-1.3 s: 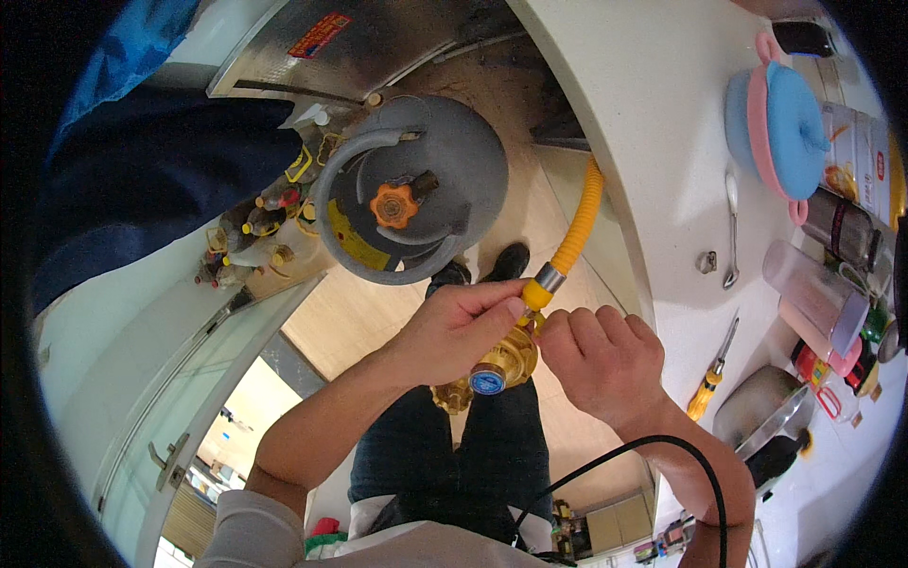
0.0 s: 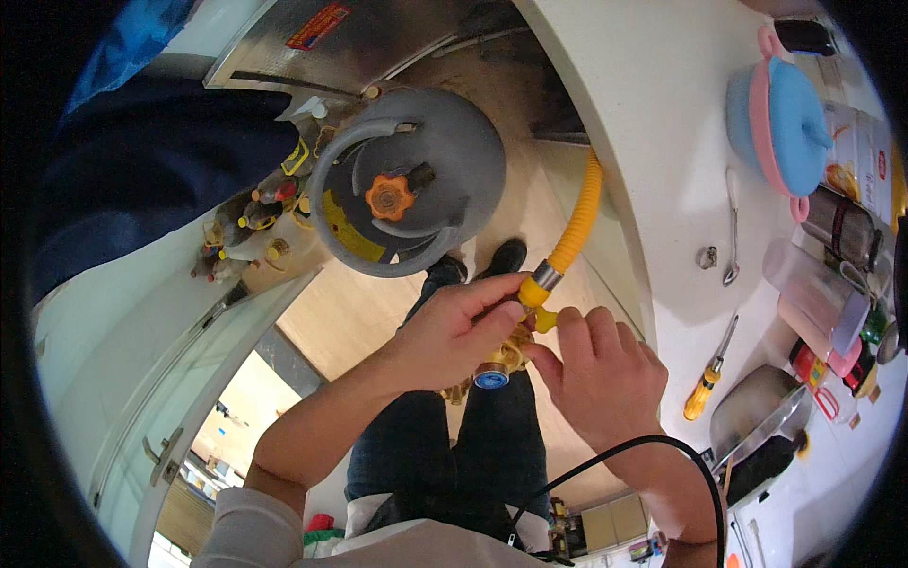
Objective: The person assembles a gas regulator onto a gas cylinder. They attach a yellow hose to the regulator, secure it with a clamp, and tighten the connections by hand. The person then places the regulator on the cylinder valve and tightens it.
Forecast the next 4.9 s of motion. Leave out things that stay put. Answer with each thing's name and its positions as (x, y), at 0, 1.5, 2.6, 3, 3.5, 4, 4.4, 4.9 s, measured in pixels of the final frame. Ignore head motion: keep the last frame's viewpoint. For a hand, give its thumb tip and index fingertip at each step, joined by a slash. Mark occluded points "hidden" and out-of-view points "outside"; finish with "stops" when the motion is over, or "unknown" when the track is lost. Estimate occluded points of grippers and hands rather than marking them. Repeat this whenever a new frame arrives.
brass gas regulator with blue cap: (497, 358) (470, 369) (486, 373) (496, 361) (507, 355) (503, 349) (505, 345) (512, 347)
yellow corrugated gas hose: (579, 224) (555, 218) (558, 218) (575, 215) (589, 213) stops
metal hose clamp with yellow wing key: (535, 318) (508, 326) (518, 328) (534, 319) (544, 311) (544, 312) (543, 307) (543, 303)
left hand: (518, 309)/(535, 289) (485, 294)/(509, 285) (494, 309)/(498, 307) (520, 307)/(513, 303) (533, 309)/(522, 299) stops
right hand: (548, 328)/(572, 326) (523, 359)/(541, 337) (545, 328)/(535, 317) (545, 339)/(567, 327) (549, 311)/(560, 339) (545, 336)/(567, 314) (560, 300)/(552, 328) (536, 315)/(556, 312)

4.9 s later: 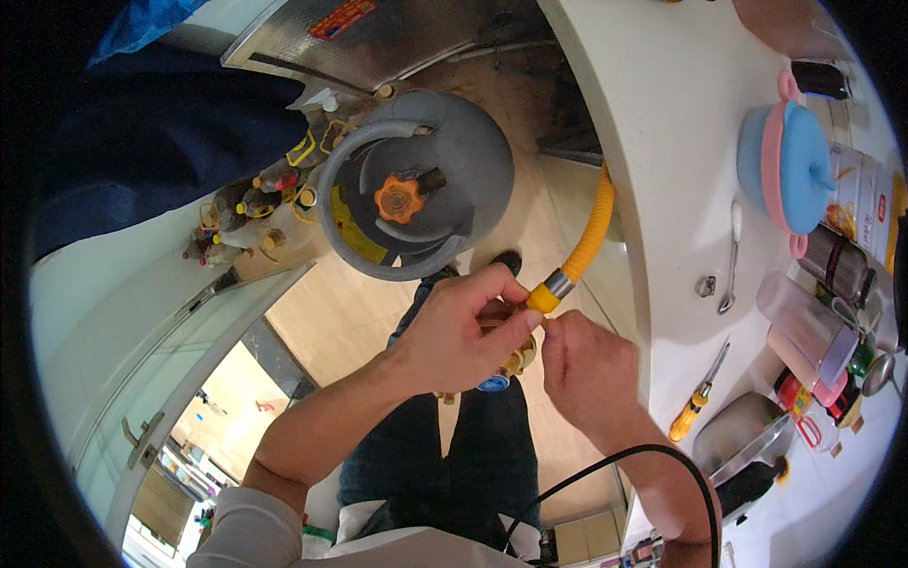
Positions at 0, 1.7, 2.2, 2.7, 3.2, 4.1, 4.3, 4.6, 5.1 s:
yellow corrugated gas hose: (594, 233) (573, 222) (583, 223) (584, 224) (590, 235) stops
left hand: (529, 323)/(521, 308) (510, 301)/(510, 292) (524, 313)/(516, 300) (526, 315)/(519, 302) (533, 312)/(534, 299) (534, 312)/(536, 298) (533, 317)/(536, 303) (531, 313)/(532, 299) (534, 305)/(537, 294)
right hand: (533, 331)/(553, 329) (565, 329)/(542, 356) (551, 333)/(559, 343) (543, 331)/(552, 335) (543, 341)/(558, 345) (542, 334)/(553, 349) (543, 330)/(540, 352) (547, 331)/(539, 350) (549, 343)/(567, 336)

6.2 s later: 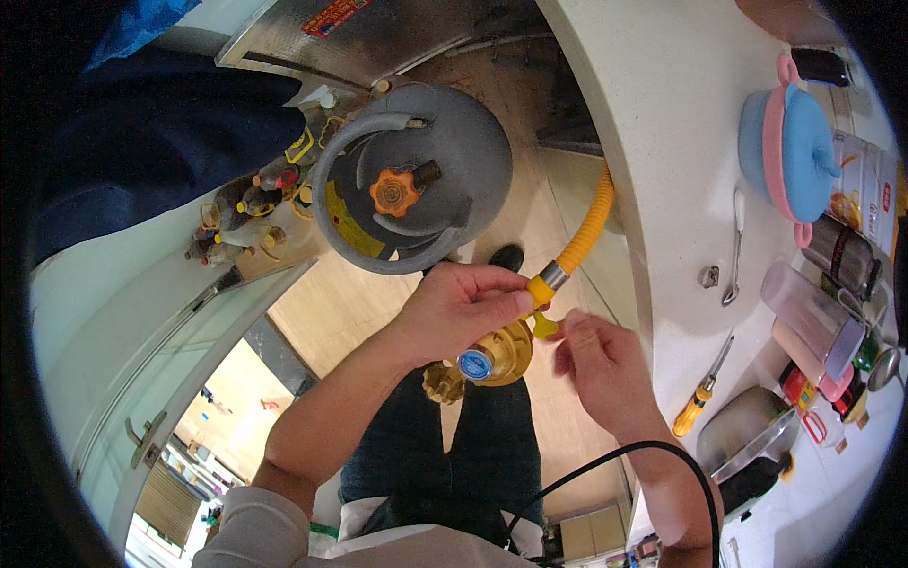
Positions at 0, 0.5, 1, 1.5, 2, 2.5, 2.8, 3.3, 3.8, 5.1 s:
brass gas regulator with blue cap: (495, 355) (450, 361) (396, 363) (355, 347) (368, 349) (375, 350) (440, 368) (481, 396) (487, 378) (489, 373)
yellow corrugated gas hose: (590, 229) (595, 224) (571, 206) (556, 183) (557, 178) (563, 179) (550, 212) (585, 238) (582, 235) (573, 240)
metal hose clamp with yellow wing key: (539, 324) (504, 336) (454, 342) (408, 316) (420, 303) (422, 293) (471, 311) (525, 346) (521, 344) (512, 346)
left hand: (524, 302)/(533, 289) (488, 338)/(503, 307) (433, 345)/(463, 328) (394, 273)/(447, 340) (404, 268)/(458, 343) (412, 268)/(466, 342) (476, 294)/(497, 323) (510, 342)/(505, 346) (508, 340)/(506, 327) (502, 340)/(500, 324)
right hand: (570, 317)/(561, 323) (540, 301)/(522, 285) (486, 326)/(472, 287) (449, 300)/(446, 253) (461, 278)/(441, 256) (457, 285)/(429, 264) (497, 335)/(494, 310) (516, 360)/(545, 386) (529, 357)/(550, 359) (527, 338)/(518, 381)

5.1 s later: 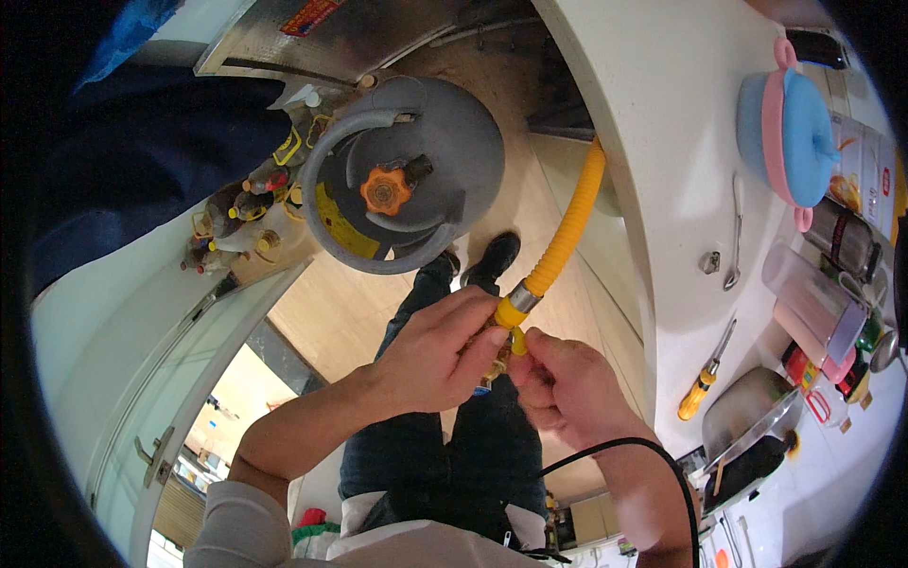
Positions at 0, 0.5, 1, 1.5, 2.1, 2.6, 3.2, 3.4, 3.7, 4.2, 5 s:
brass gas regulator with blue cap: (492, 369) (494, 371) (495, 365) (496, 360) (493, 365) (497, 358) (494, 355) (495, 355) (493, 360) (491, 365) (432, 362)
yellow corrugated gas hose: (570, 230) (570, 228) (563, 219) (567, 218) (576, 234) (568, 219) (556, 207) (557, 207) (555, 204) (556, 211) (582, 196)
metal hose clamp with yellow wing key: (514, 341) (516, 334) (522, 331) (524, 329) (522, 330) (517, 317) (530, 303) (524, 302) (530, 307) (527, 309) (480, 333)
left hand: (504, 336)/(500, 319) (504, 337)/(504, 320) (502, 328)/(502, 312) (505, 327)/(505, 307) (512, 336)/(508, 312) (508, 318)/(499, 309) (508, 297)/(510, 300) (507, 299)/(510, 304) (507, 293)/(516, 303) (507, 299)/(516, 314) (473, 364)/(476, 322)
right hand: (529, 331)/(521, 375) (521, 336)/(528, 359) (536, 324)/(512, 359) (535, 334)/(515, 365) (526, 331)/(523, 351) (524, 331)/(536, 324) (531, 320)/(538, 294) (542, 325)/(540, 312) (527, 331)/(538, 304) (540, 344)/(537, 319) (505, 308)/(487, 285)

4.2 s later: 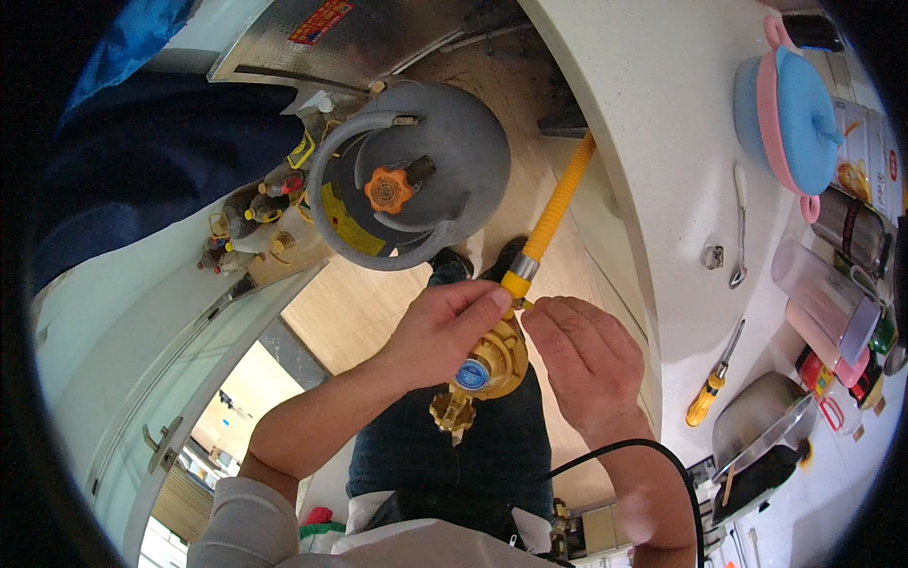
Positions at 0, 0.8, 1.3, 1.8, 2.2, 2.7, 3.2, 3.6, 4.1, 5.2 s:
brass gas regulator with blue cap: (488, 362) (427, 355) (367, 304) (319, 276) (329, 273) (310, 263) (344, 272) (383, 325) (369, 319) (307, 314)
yellow corrugated gas hose: (555, 207) (573, 188) (555, 161) (540, 172) (527, 181) (509, 192) (559, 113) (568, 143) (542, 138) (511, 150)
metal hose clamp with yellow wing key: (522, 304) (474, 327) (420, 298) (419, 298) hidden hidden hidden hidden hidden hidden
left hand: (505, 295)/(515, 311) (465, 357)/(473, 318) (388, 375)/(394, 267) (363, 274)/(355, 217) (353, 289)/(349, 234) (353, 261)/(348, 206) (374, 266)/(362, 222) (388, 362)/(381, 278) (375, 349)/(368, 265) (334, 316)/(346, 282)
right hand: (536, 341)/(531, 314) (498, 302)/(480, 278) (435, 304)/(437, 270) (396, 297)/(442, 294) (412, 310)/(451, 311) (396, 285)/(426, 305) (440, 273)/(467, 271) (468, 310)/(482, 291) (422, 279)/(438, 258) (413, 369)/(438, 328)

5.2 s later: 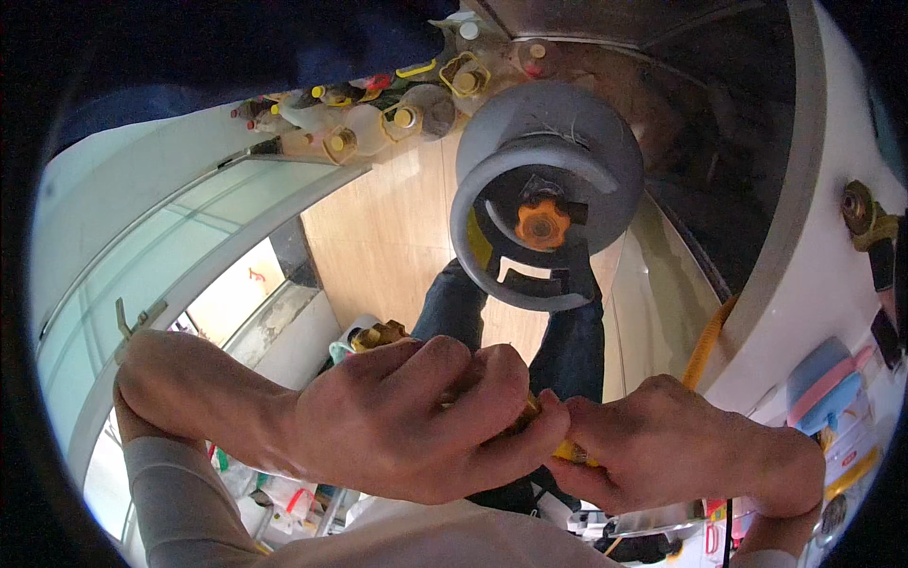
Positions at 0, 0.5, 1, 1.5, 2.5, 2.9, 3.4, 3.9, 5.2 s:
brass gas regulator with blue cap: (461, 390) (459, 387) (476, 415) (496, 433) (457, 488) (462, 492) (443, 482) (468, 442) (493, 403)
yellow corrugated gas hose: (701, 355) (697, 360) (694, 354) (704, 357) (686, 367) (683, 367) (673, 370) (691, 319) (716, 311)
metal hose clamp with yellow wing key: hidden hidden hidden hidden hidden hidden hidden (562, 420) (571, 380)
left hand: (489, 401)/(535, 398) (486, 397)/(531, 393) (503, 494)/(521, 432) (514, 489)/(514, 459) (486, 533)/(486, 501) (481, 535)/(493, 512) (465, 486)/(497, 495) (503, 441)/(535, 460) (519, 430)/(512, 362)
right hand: (549, 472)/(568, 436) (539, 463)/(559, 442) (546, 434)/(551, 408) (556, 438)/(562, 419) (530, 469)/(559, 478) (529, 481)/(559, 487) (523, 469)/(542, 457) (544, 429)/(556, 381) (572, 408)/(568, 363)

